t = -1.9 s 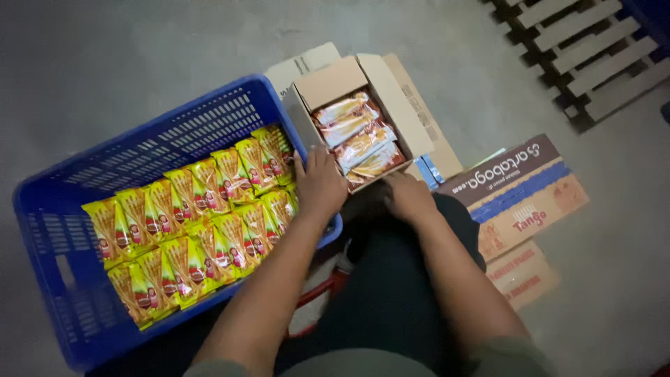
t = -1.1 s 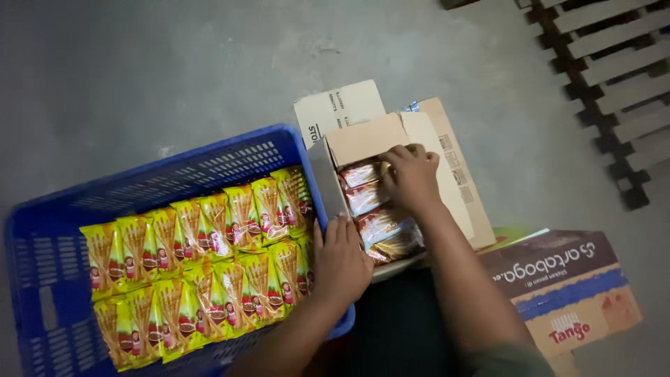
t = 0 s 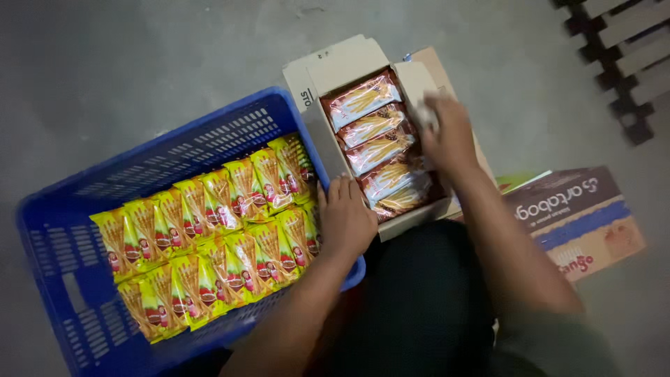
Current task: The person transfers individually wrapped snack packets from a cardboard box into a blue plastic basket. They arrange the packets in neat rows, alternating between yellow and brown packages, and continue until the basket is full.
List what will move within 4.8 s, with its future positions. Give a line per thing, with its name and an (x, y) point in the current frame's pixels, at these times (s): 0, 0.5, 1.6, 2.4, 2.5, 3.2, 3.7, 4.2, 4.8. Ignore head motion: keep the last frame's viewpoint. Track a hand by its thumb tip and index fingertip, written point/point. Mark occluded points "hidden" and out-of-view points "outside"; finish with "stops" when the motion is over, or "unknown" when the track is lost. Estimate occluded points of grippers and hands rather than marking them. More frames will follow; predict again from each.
brown and white snack packet: (401, 197) (387, 186) (199, 285) (293, 239) (296, 238) (300, 236) stops
left hand: (366, 211)/(355, 182) (362, 220)/(359, 190) (188, 309)/(193, 296) (287, 255)/(274, 238) (286, 253)/(276, 232) (289, 262)/(289, 229) (277, 301)/(277, 285) (283, 293)/(285, 273) (281, 283)/(287, 277)
right hand: (430, 126)/(425, 101) (404, 183)/(402, 168) (335, 214)/(348, 194) (332, 207)/(340, 207) (335, 207)/(341, 207) (334, 205)/(338, 205) (336, 207)/(345, 206) (401, 158)/(390, 158) (400, 125)/(391, 122)

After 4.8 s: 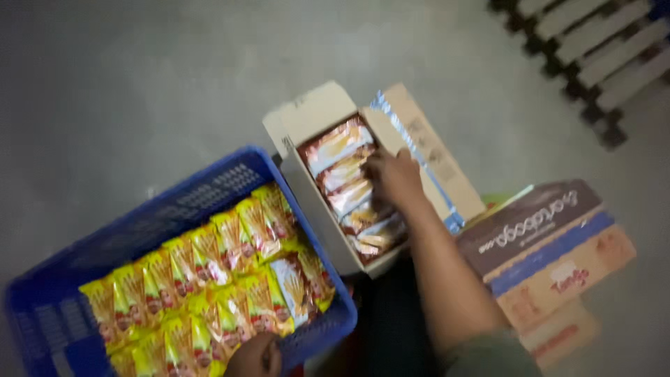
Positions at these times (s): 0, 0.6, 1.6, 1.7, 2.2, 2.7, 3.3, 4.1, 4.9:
brown and white snack packet: (348, 170) (354, 172) (233, 297) (256, 278) (313, 276) (309, 282) (304, 285) (311, 285) (307, 276)
left hand: (274, 348)/(281, 340) (270, 359)/(272, 359) (239, 313)/(235, 299) (249, 294)/(238, 283) (308, 276)/(298, 268) (317, 296)/(295, 279) (303, 306)/(288, 283) (320, 319)/(306, 264) (307, 340)/(303, 349)
right hand: (373, 175)/(364, 172) (376, 171)/(380, 175) (335, 257)/(340, 246) (337, 255)/(344, 252) (338, 259)/(345, 261) (334, 261)/(342, 262) (333, 261)/(340, 263) (332, 264)/(338, 263) (400, 214)/(395, 209)

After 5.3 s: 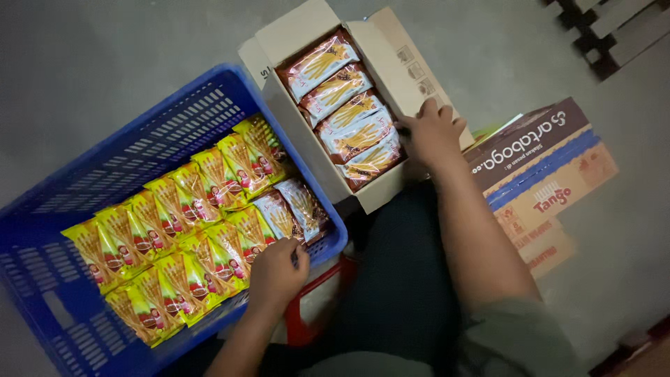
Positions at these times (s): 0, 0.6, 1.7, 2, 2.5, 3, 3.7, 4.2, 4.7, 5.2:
brown and white snack packet: (372, 161) (372, 161) (307, 196) (269, 246) (160, 245) (138, 216) (147, 215) (139, 221) stops
left hand: (301, 251)/(300, 258) (301, 251)/(298, 260) (283, 247)/(290, 232) (243, 292)/(255, 278) (154, 288)/(161, 268) (144, 240)/(129, 238) (158, 263)/(132, 227) (152, 239)/(124, 225) (154, 244)/(119, 220) (238, 288)/(242, 276)
right hand: (401, 137)/(396, 126) (413, 146)/(415, 133) (314, 189)/(315, 179) (274, 235)/(278, 229) (284, 200)/(289, 158) (278, 205)/(290, 162) (275, 209)/(283, 162) (278, 208)/(287, 160) (277, 207)/(289, 160) (280, 197)/(286, 155)

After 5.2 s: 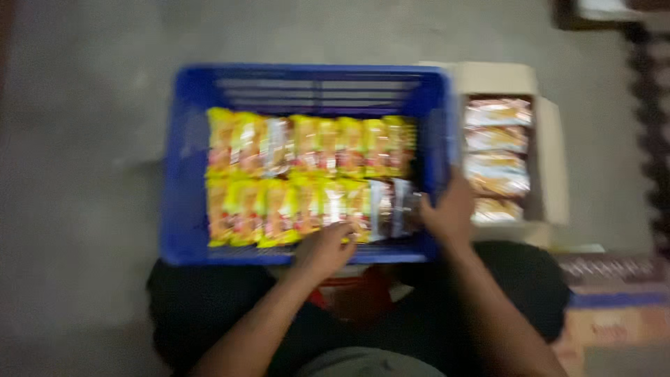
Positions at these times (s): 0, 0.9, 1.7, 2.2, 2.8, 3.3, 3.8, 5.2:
brown and white snack packet: (497, 182) (497, 182) (504, 190) (475, 177) (480, 173) (320, 208) (295, 139) (296, 143)
left hand: (354, 243)/(354, 236) (350, 233)/(345, 242) (350, 235)/(347, 240) (353, 232)/(350, 240) (362, 238)/(363, 230) (331, 226)/(324, 220) (299, 156)/(287, 146) (306, 165)/(296, 143)
right hand: (425, 194)/(454, 167) (511, 184)/(514, 171) (532, 196)/(522, 185) (501, 189)/(500, 184) (487, 191)/(489, 200) (406, 216)/(406, 204) (428, 192)/(439, 169) (429, 193)/(435, 180)

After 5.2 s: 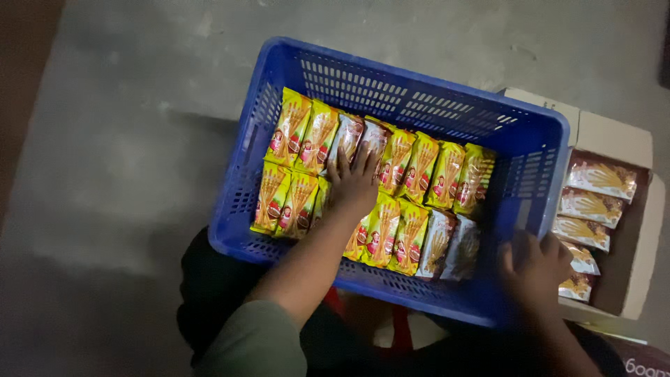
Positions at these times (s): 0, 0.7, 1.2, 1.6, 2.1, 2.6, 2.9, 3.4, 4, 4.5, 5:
brown and white snack packet: (601, 177) (601, 177) (601, 177) (601, 177) (587, 174) (640, 192) (512, 237) (407, 263) (384, 181) (403, 155) (398, 158)
left hand: (378, 177)/(373, 149) (399, 212)/(402, 189) (438, 293)/(426, 294) (434, 287)/(421, 289) (422, 272)/(420, 282) (436, 283)/(425, 285) (445, 296)/(437, 285) (410, 278)/(401, 261) (380, 203)/(358, 186) (396, 165)/(392, 158) (386, 167)/(385, 161)
right hand: (506, 247)/(517, 234) (503, 245)/(526, 220) (572, 258)/(590, 246) (633, 206)/(645, 173) (615, 200)/(633, 161) (641, 227)/outside (503, 270)/(520, 258) (431, 310)/(445, 281) (517, 251)/(538, 238) (521, 252)/(535, 245) (519, 252)/(532, 245)

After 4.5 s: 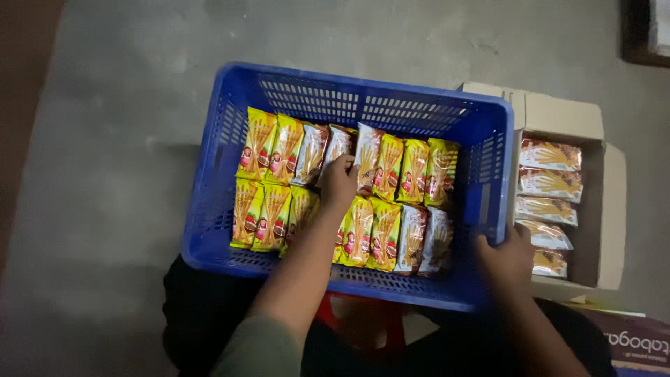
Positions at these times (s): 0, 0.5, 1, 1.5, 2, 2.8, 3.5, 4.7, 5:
brown and white snack packet: (550, 184) (550, 184) (550, 184) (550, 184) (550, 184) (550, 184) (545, 182) (412, 260) (374, 239)
left hand: (359, 168)/(355, 162) (351, 172)/(349, 166) (358, 183)/(358, 157) (367, 183)/(358, 160) (376, 208)/(374, 193) (394, 266)/(386, 270) (384, 258)/(379, 267) (406, 272)/(413, 269) (373, 245)/(371, 240)
right hand: (483, 236)/(498, 227) (482, 236)/(497, 229) (482, 238)/(496, 229) (481, 237)/(495, 230) (478, 233)/(492, 227) (569, 217)/(569, 200) (551, 204)/(558, 166) (410, 296)/(429, 258) (416, 276)/(424, 243)

